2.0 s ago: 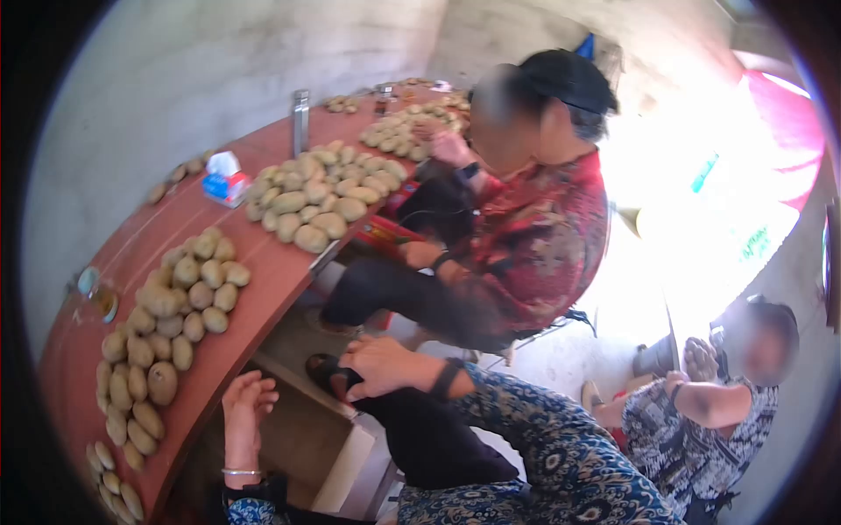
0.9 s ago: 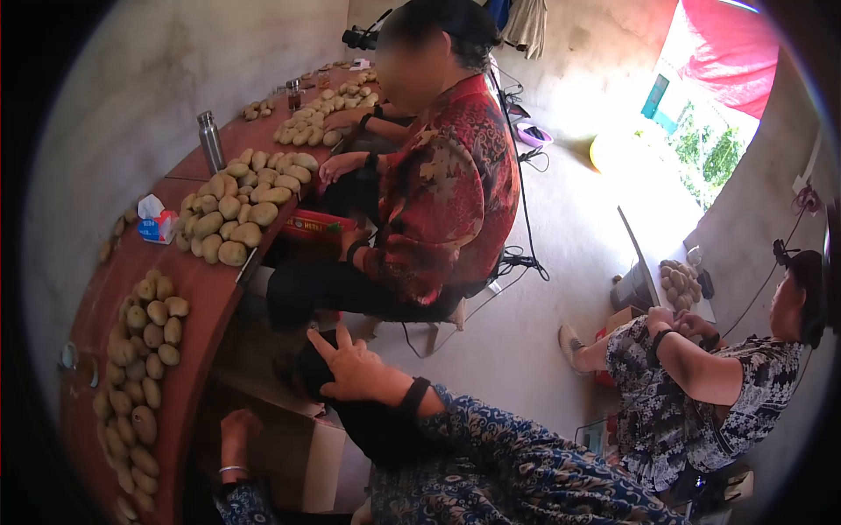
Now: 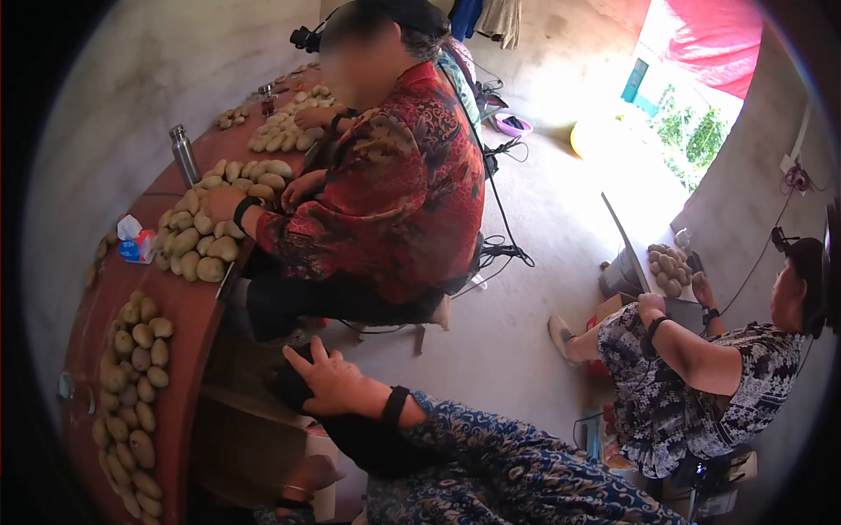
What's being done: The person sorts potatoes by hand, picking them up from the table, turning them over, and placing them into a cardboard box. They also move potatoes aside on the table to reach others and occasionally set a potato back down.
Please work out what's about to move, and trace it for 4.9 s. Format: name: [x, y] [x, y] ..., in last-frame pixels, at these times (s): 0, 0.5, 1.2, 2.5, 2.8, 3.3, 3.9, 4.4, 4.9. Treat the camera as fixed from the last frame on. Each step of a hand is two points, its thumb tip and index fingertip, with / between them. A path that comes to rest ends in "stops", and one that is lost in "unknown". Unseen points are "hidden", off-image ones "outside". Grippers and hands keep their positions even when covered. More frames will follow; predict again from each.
left hand: [343, 476]/[328, 471] [335, 461]/[332, 466] [326, 455]/[324, 460] [227, 460]/[228, 460] [211, 453]/[214, 452] [208, 442]/[200, 431] [249, 467]/[263, 447] [190, 458]/[182, 453] [216, 452]/[199, 436]
right hand: [313, 405]/[288, 345] [316, 403]/[289, 342] [298, 405]/[277, 342] [283, 346]/[282, 349] [161, 362]/[174, 371] [100, 377]/[107, 370] unknown

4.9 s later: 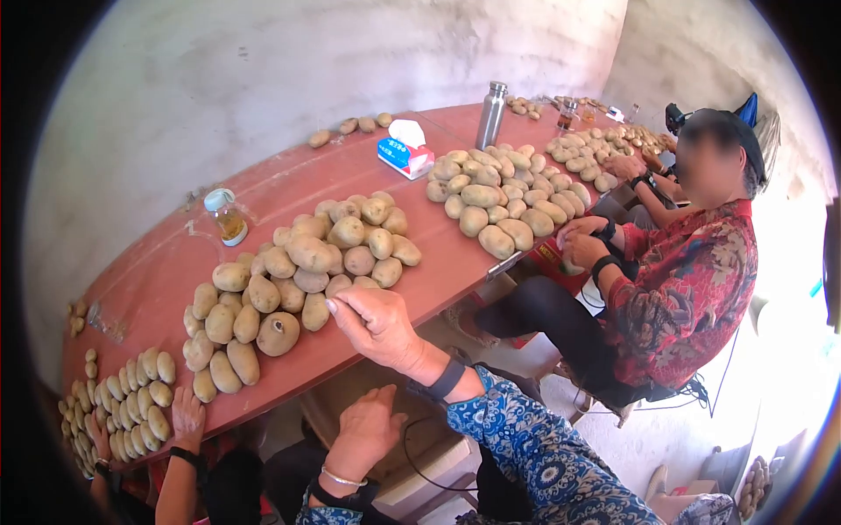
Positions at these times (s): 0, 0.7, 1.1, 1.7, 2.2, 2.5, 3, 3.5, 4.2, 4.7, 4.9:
left hand: [403, 418]/[392, 389] [408, 376]/[393, 350] [373, 369]/[363, 348] [254, 362]/[241, 345] [255, 368]/[244, 348] [247, 372]/[234, 359] [255, 377]/[232, 357] [251, 374]/[231, 355] [248, 347]/[230, 327] [225, 337]/[205, 316] [223, 340]/[201, 317]
right hand: [331, 304]/[337, 302] [414, 243]/[408, 247] [406, 241]/[402, 242] [341, 311]/[340, 312] [334, 329]/[336, 327] [337, 330]/[340, 327] [337, 333]/[339, 332] [339, 338]/[340, 336] [335, 346]/[341, 341] [338, 351]/[343, 348] [339, 354]/[343, 353]

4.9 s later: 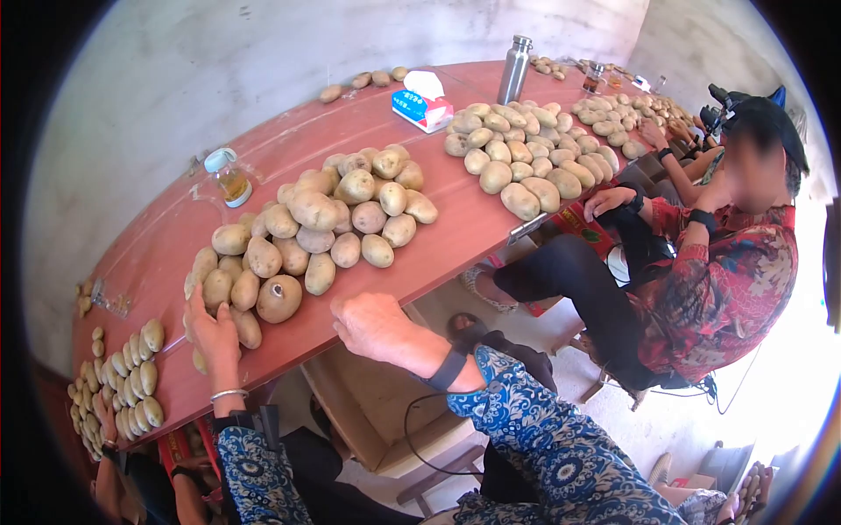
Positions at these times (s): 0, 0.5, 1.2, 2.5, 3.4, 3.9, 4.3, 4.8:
left hand: [221, 307]/[198, 283] [215, 297]/[202, 286] [177, 404]/[177, 396] unknown
right hand: [343, 320]/[347, 319] [338, 324]/[347, 320] [344, 339]/[348, 339] unknown

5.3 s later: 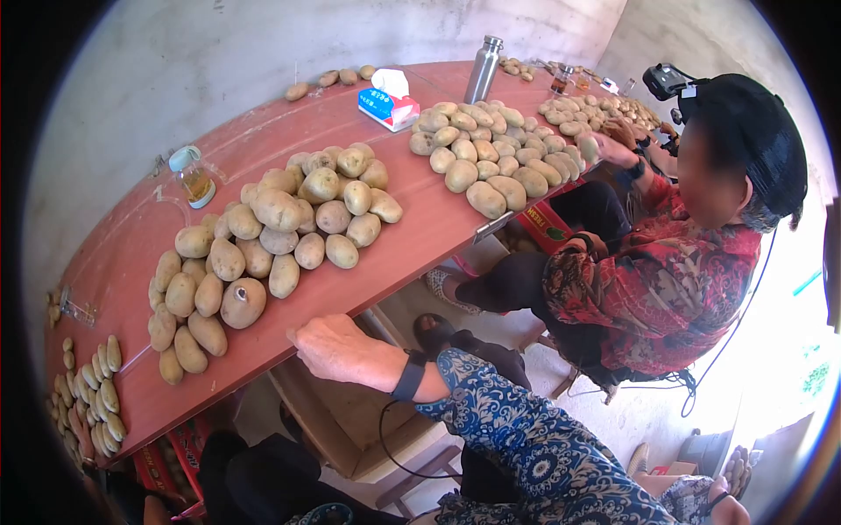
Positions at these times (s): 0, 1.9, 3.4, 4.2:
left hand: [136, 475]/[133, 468] outside [271, 342]/[258, 321] [215, 314]/[195, 297]
right hand: [311, 349]/[309, 344] [315, 351]/[305, 339] [279, 311]/[289, 322] [274, 302]/[286, 300]

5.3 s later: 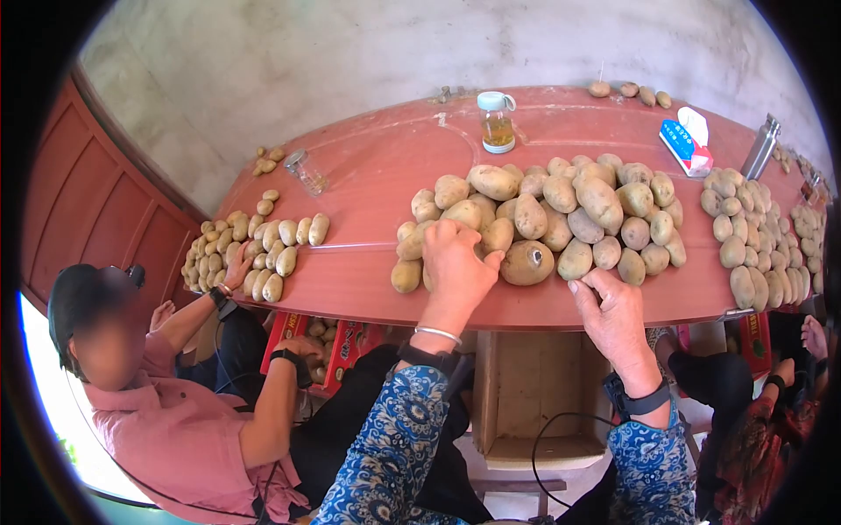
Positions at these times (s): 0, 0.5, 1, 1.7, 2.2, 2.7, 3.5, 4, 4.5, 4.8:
small oval yellowish potato: [406, 274] [406, 274] [406, 274] hidden hidden hidden [410, 269] [400, 264] [504, 336] [513, 335]
long knobbly potato: [414, 241] [425, 237] [406, 231] [423, 219] [427, 220] [425, 227] [426, 245] stops
left hand: [493, 254]/[481, 241] [426, 248]/[411, 225] [405, 233]/[392, 231] [417, 227]/[405, 225] [431, 230]/[415, 227] [418, 241]/[409, 236] [419, 274]/[407, 255] [391, 246]/[403, 257] [507, 321]/[503, 320] [447, 270]/[434, 266]
right hand: [576, 284]/[584, 289] [574, 287]/[582, 291] [566, 296]/[577, 304] [562, 302]/[573, 308] [558, 307]/[570, 314] [558, 310]/[570, 315] [558, 318]/[568, 319] [559, 320]/[567, 320] [563, 316]/[571, 315] [564, 316]/[573, 315]

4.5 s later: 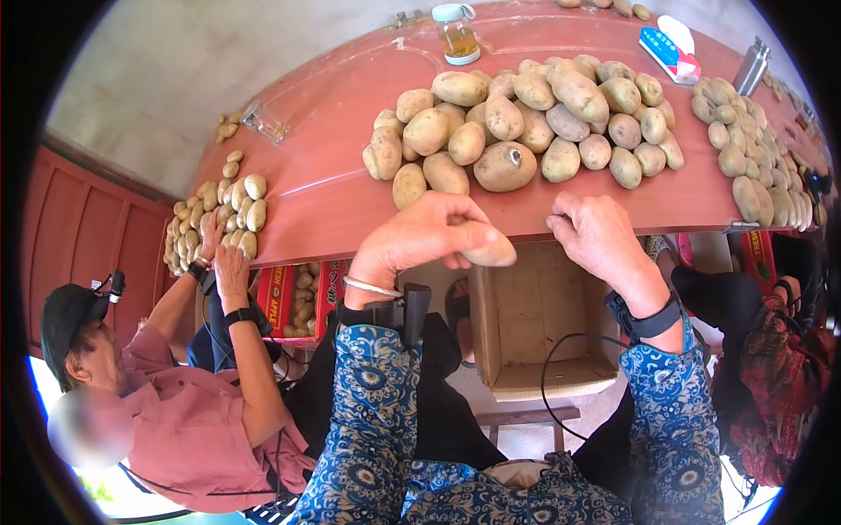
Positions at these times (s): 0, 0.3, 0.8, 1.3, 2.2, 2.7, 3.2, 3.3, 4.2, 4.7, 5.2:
medium oblong potato: [410, 186] [410, 186] [412, 191] [400, 207] [547, 330] stops
large oblong potato: [445, 176] [445, 176] [445, 176] [445, 176] [447, 179] [446, 173] [438, 183] [439, 183] [436, 218] [494, 270] [573, 285]
plump pale potato: [426, 131] [426, 131] [426, 131] [426, 131] [426, 131] [426, 131] [420, 145] [420, 146] [421, 168] stops
left hand: [489, 229]/[486, 230] [415, 184]/[401, 183] [422, 193]/[394, 177] [403, 200]/[398, 188] [459, 196]/[443, 195] [464, 183]/[420, 165] [444, 197]/[420, 180] [444, 198]/[420, 179] [439, 217]/[441, 206] [505, 273]/[496, 258] [481, 202]/[477, 199]

